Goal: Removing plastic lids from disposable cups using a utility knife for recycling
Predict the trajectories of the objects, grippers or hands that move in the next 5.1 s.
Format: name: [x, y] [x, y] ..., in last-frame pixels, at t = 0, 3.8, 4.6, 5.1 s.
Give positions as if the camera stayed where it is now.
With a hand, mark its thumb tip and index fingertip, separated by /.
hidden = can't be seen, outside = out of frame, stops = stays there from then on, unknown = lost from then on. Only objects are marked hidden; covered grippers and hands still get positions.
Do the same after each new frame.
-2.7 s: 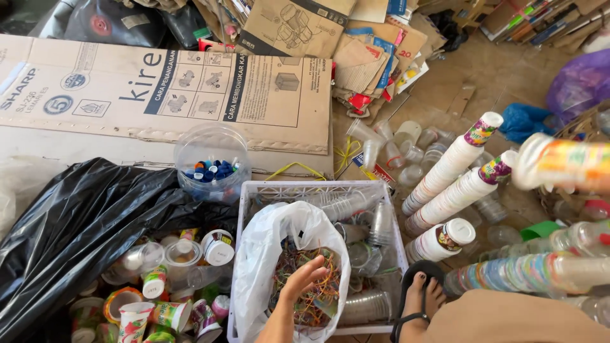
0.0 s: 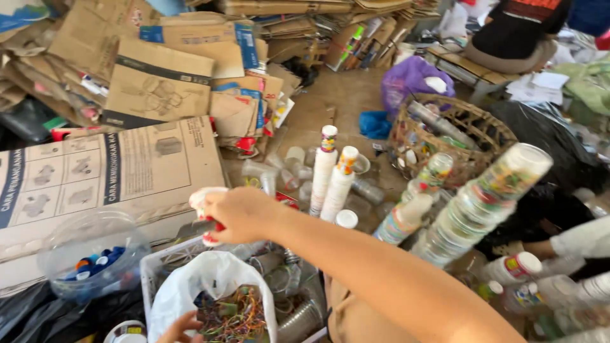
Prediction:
red utility knife: [202, 227] [287, 261] [285, 254] [308, 259]
red and white Ale-ale cup: [207, 203] hidden hidden [272, 323]
right hand: [203, 240]/[207, 223] [302, 266]/[286, 269] [297, 263]/[292, 262] [308, 265]/[322, 266]

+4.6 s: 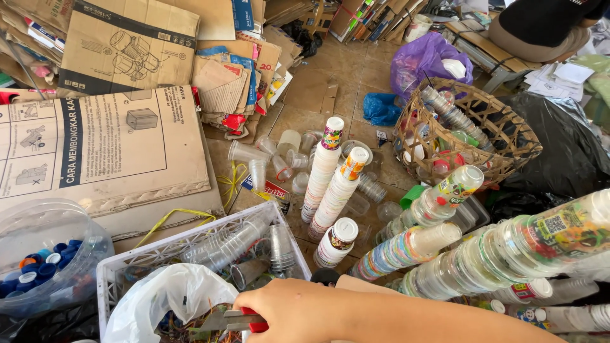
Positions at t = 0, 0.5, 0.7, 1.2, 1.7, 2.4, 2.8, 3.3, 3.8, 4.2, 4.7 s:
red utility knife: [238, 320] [271, 328] outside outside outside outside outside outside outside outside outside
right hand: [253, 340]/[249, 328] [269, 341]/[289, 337] outside outside outside outside outside outside outside outside outside

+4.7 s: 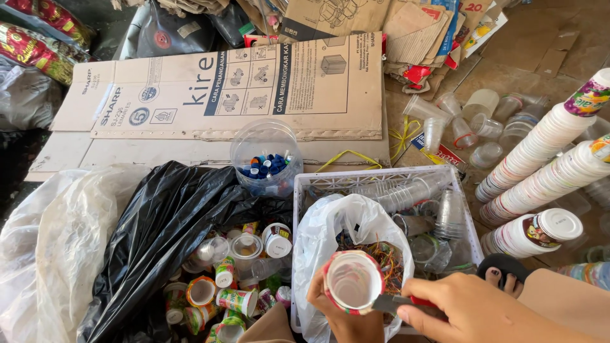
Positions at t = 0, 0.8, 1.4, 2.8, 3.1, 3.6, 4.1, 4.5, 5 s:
red utility knife: [410, 305] [422, 281] [425, 286] [451, 289] [448, 295] [441, 289] [437, 294] [431, 296] [423, 297]
red and white Ale-ale cup: [354, 282] [378, 300] [368, 267] [388, 304] [382, 304] [380, 304] [379, 305] [378, 303] [373, 292]
left hand: [384, 292]/[331, 266] [399, 290]/[357, 301] [376, 285]/[354, 256] [393, 294]/[390, 278] [406, 302]/[386, 274] [399, 300]/[376, 271] [400, 299]/[370, 269] [390, 293]/[368, 267] [387, 284]/[364, 260]
right hand: [409, 318]/[413, 315] [410, 308]/[428, 312] [408, 304]/[429, 314] [420, 281]/[448, 288] [423, 283]/[450, 288] [422, 281]/[447, 287] [421, 283]/[440, 291] [415, 286]/[434, 291] [406, 281]/[430, 295]

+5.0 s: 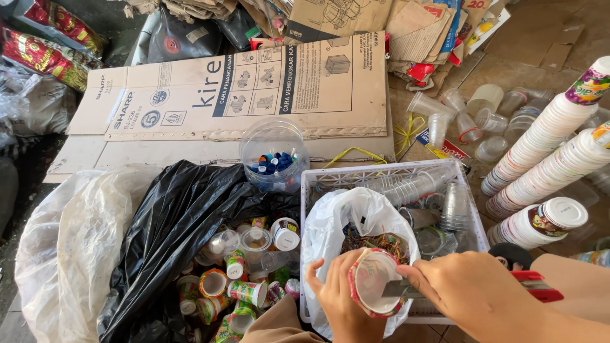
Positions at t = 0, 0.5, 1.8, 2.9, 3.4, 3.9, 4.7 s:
red utility knife: [427, 288] [409, 280] [395, 235] [439, 241] [426, 242] [433, 242] [475, 224]
red and white Ale-ale cup: [376, 282] [362, 259] [334, 247] [445, 279] [428, 281] [433, 283] [440, 279]
left hand: [390, 275]/[367, 251] [375, 262]/[352, 238] [354, 254]/[324, 235] unknown
right hand: [410, 273]/[435, 286] [402, 262]/[423, 291] [374, 253]/[412, 241] [459, 261]/[464, 254] [448, 263]/[446, 256] [451, 264]/[449, 258] [459, 242]/[458, 220]

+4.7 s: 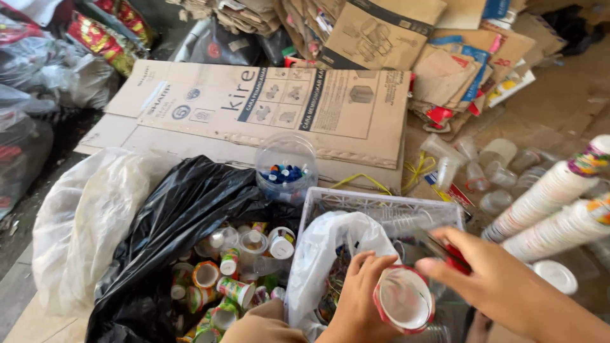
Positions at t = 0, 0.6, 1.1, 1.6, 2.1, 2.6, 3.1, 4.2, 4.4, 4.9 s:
red utility knife: [448, 254] [438, 297] [432, 298] [412, 301] [431, 279] [432, 271] [438, 262] [433, 277] [436, 277] [446, 268]
red and white Ale-ale cup: [403, 298] [368, 279] [365, 276] [361, 274] [363, 263] [340, 285] [387, 279] [389, 300] [389, 303] [403, 243]
left hand: [414, 307]/[398, 265] [385, 279]/[352, 244] [382, 280]/[350, 245] [383, 280]/[345, 243] [379, 281]/[351, 237] [334, 295]/[331, 290] [391, 297]/[388, 250] [392, 298]/[382, 269] [392, 293]/[381, 272] [377, 308]/[394, 258]
right hand: [429, 268]/[435, 249] [434, 310]/[430, 290] [425, 311]/[423, 290] [410, 314]/[402, 297] [421, 291]/[415, 279] [420, 280]/[415, 277] [418, 290]/[424, 267] [424, 298]/[421, 289] [423, 303]/[423, 298] [431, 284]/[431, 269]

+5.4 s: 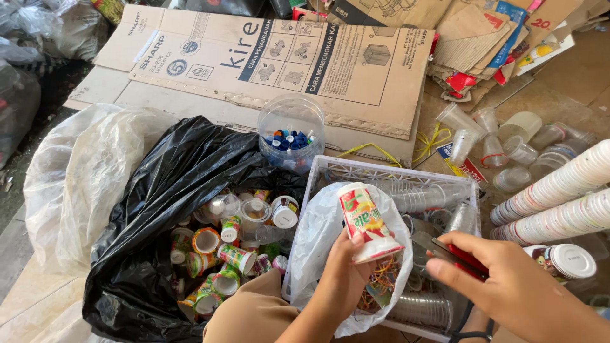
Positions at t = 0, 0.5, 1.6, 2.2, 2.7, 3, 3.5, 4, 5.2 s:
red utility knife: [456, 257] [431, 274] [431, 278] [433, 278] [428, 272] [429, 270] [431, 273] [435, 273] [438, 264]
red and white Ale-ale cup: [368, 225] [363, 232] [353, 237] [359, 238] [361, 240] [362, 240] [357, 236] [370, 239] [362, 233]
left hand: [358, 241]/[375, 220] [348, 251]/[375, 220] [352, 260]/[343, 216] [361, 262]/[344, 217] [365, 257]/[339, 219] [371, 258]/[333, 223] [364, 250]/[328, 223] [362, 246]/[375, 224] [374, 250]/[360, 217]
right hand: [440, 271]/[441, 253] [425, 286]/[417, 276] [420, 290]/[412, 283] [420, 293]/[417, 271] [419, 286]/[413, 277] [420, 283]/[415, 274] [420, 286]/[417, 271] [422, 284]/[412, 277] [439, 275]/[420, 267]

